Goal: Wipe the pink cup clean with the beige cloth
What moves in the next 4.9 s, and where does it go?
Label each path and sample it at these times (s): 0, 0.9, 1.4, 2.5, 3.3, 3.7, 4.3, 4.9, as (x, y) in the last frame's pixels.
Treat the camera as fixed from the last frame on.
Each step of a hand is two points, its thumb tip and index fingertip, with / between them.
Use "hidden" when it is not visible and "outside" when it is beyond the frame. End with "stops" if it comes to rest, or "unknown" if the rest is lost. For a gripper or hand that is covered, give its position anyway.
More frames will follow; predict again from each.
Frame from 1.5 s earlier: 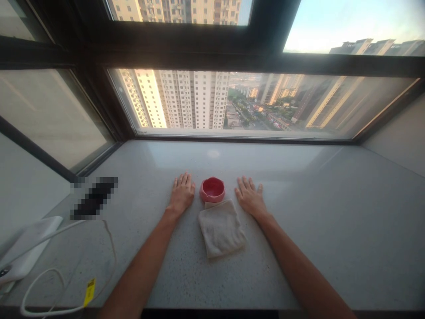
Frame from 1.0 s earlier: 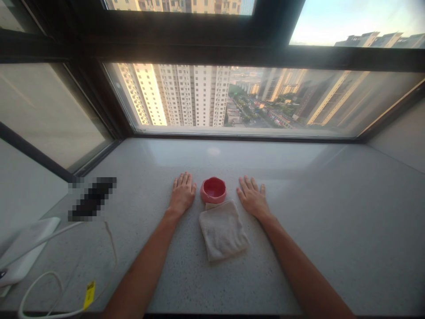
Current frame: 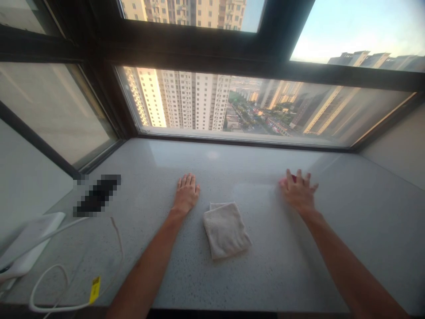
pink faceted cup: (292, 186) (295, 187) (295, 187) (292, 184) (214, 193) (214, 193) (216, 190) (158, 182)
beige cloth: (226, 231) (226, 231) (226, 231) (226, 231) (246, 231) (252, 231) (212, 241) (133, 232)
left hand: (197, 186)/(194, 176) (197, 186)/(194, 177) (196, 186)/(194, 177) (197, 186)/(193, 177) (198, 186)/(195, 177) (198, 186)/(195, 177) (227, 196)/(228, 184) (168, 184)/(171, 174)
right hand: (280, 182)/(285, 172) (261, 198)/(261, 186) (234, 192)/(235, 182) (285, 176)/(290, 171) unknown

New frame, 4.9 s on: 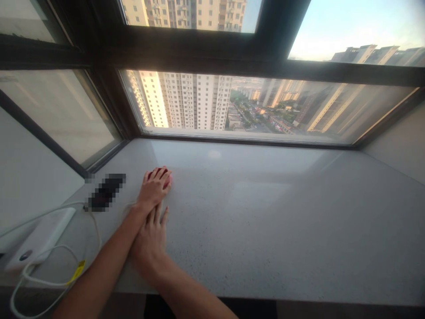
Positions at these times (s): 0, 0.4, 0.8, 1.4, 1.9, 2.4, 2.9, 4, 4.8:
pink faceted cup: (160, 180) (156, 180) (156, 180) (156, 180) (196, 184) (227, 192) stops
beige cloth: (137, 227) (138, 221) (138, 221) (138, 221) (138, 221) (138, 221) (221, 233) (227, 236) (296, 195)
left hand: (170, 182)/(173, 172) (204, 179)/(202, 169) (205, 181)/(201, 172) (181, 166)/(180, 159) (205, 181)/(201, 175) (188, 193)/(184, 181) (240, 227)/(224, 208) (199, 183)/(194, 172) (200, 182)/(194, 173)
right hand: (130, 229)/(142, 203) (243, 182)/(242, 174) (243, 186)/(245, 177) (244, 186)/(246, 178) (243, 186)/(245, 178) (243, 186)/(245, 177) (243, 186)/(245, 177) (239, 197)/(242, 179) (290, 192)/(287, 189)

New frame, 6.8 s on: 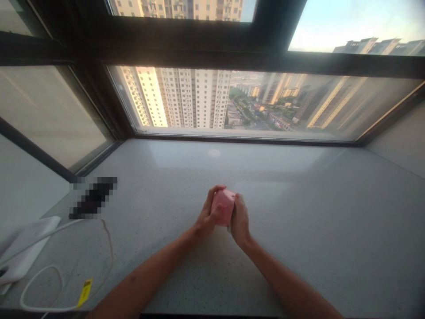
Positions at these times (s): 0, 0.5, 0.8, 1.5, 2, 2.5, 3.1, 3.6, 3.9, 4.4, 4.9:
beige cloth: (234, 209) (238, 206) (239, 212) (235, 215) (237, 207) (236, 207) (237, 206) (238, 206) (238, 206) (235, 225) (234, 223)
left hand: (221, 209)/(222, 190) (226, 216)/(224, 193) (219, 203)/(227, 192) (228, 225)/(228, 198) (219, 204)/(225, 193) (218, 206)/(226, 195) (221, 210)/(225, 195) (221, 215)/(221, 186) (222, 209)/(224, 192) (228, 221)/(226, 196) (231, 227)/(226, 191)
right hand: (237, 193)/(228, 203) (237, 193)/(227, 205) (231, 206)/(225, 216) (240, 193)/(224, 204) (234, 196)/(223, 209) (232, 195)/(221, 207) (235, 194)/(225, 208) (235, 192)/(226, 207) (236, 194)/(226, 208) (241, 192)/(229, 206) (239, 190)/(226, 203)

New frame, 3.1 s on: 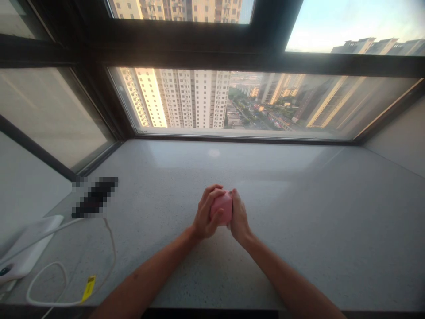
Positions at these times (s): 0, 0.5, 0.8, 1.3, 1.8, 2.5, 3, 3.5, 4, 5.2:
beige cloth: (236, 204) (237, 204) (237, 203) (234, 222) (233, 221) (233, 218) (235, 207) (239, 203) hidden (234, 206)
left hand: (220, 207)/(224, 193) (220, 212)/(220, 184) (221, 206)/(223, 190) (227, 218)/(224, 194) (230, 224)/(225, 189) (229, 216)/(225, 193) (220, 204)/(225, 192) (222, 215)/(224, 192) (222, 213)/(222, 192) (220, 206)/(223, 193)
right hand: (234, 192)/(224, 206) (234, 190)/(225, 205) (235, 192)/(225, 206) (240, 190)/(228, 204) (238, 188)/(225, 201) (238, 190)/(229, 206) (228, 199)/(227, 216) (234, 192)/(228, 207) (234, 191)/(227, 207) (230, 193)/(228, 213)

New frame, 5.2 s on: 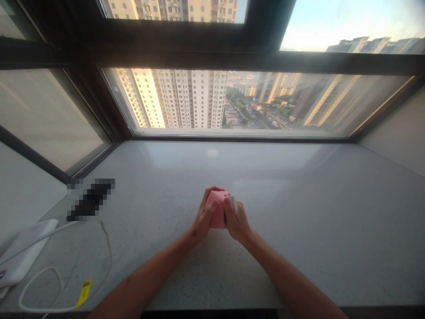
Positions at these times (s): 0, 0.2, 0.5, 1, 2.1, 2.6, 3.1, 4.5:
beige cloth: (232, 206) (232, 209) (229, 208) (228, 208) (234, 223) (239, 210) (234, 227) (234, 208)
left hand: (218, 205)/(221, 192) (225, 216)/(222, 195) (214, 193)/(223, 194) (214, 193)/(222, 193) (230, 230)/(226, 202) (221, 221)/(222, 195) (226, 237)/(226, 211) (228, 234)/(222, 205)
right hand: (228, 193)/(226, 212) (235, 188)/(227, 205) (222, 202)/(226, 223) (223, 200)/(228, 220) (241, 190)/(232, 205) (235, 202)/(231, 217) (238, 192)/(228, 208) (239, 193)/(231, 208)

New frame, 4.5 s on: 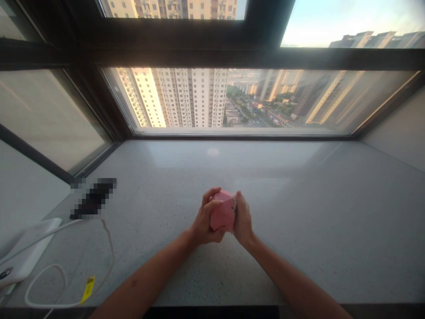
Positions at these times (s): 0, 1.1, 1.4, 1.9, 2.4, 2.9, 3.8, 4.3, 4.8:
beige cloth: (234, 206) (230, 211) (233, 209) (241, 224) (243, 219) (242, 218) (239, 212) (238, 205) (237, 209)
left hand: (228, 232)/(222, 204) (212, 198)/(222, 188) (220, 218)/(215, 184) (229, 238)/(234, 211) (222, 228)/(233, 211) (224, 227)/(228, 203) (229, 233)/(220, 188) (230, 222)/(222, 193) (215, 199)/(220, 217)
right hand: (239, 191)/(231, 206) (223, 204)/(228, 223) (233, 189)/(230, 203) (227, 187)/(216, 196) (228, 185)/(223, 197) (231, 184)/(232, 198) (235, 183)/(232, 198) (238, 187)/(234, 203) (226, 203)/(233, 222)

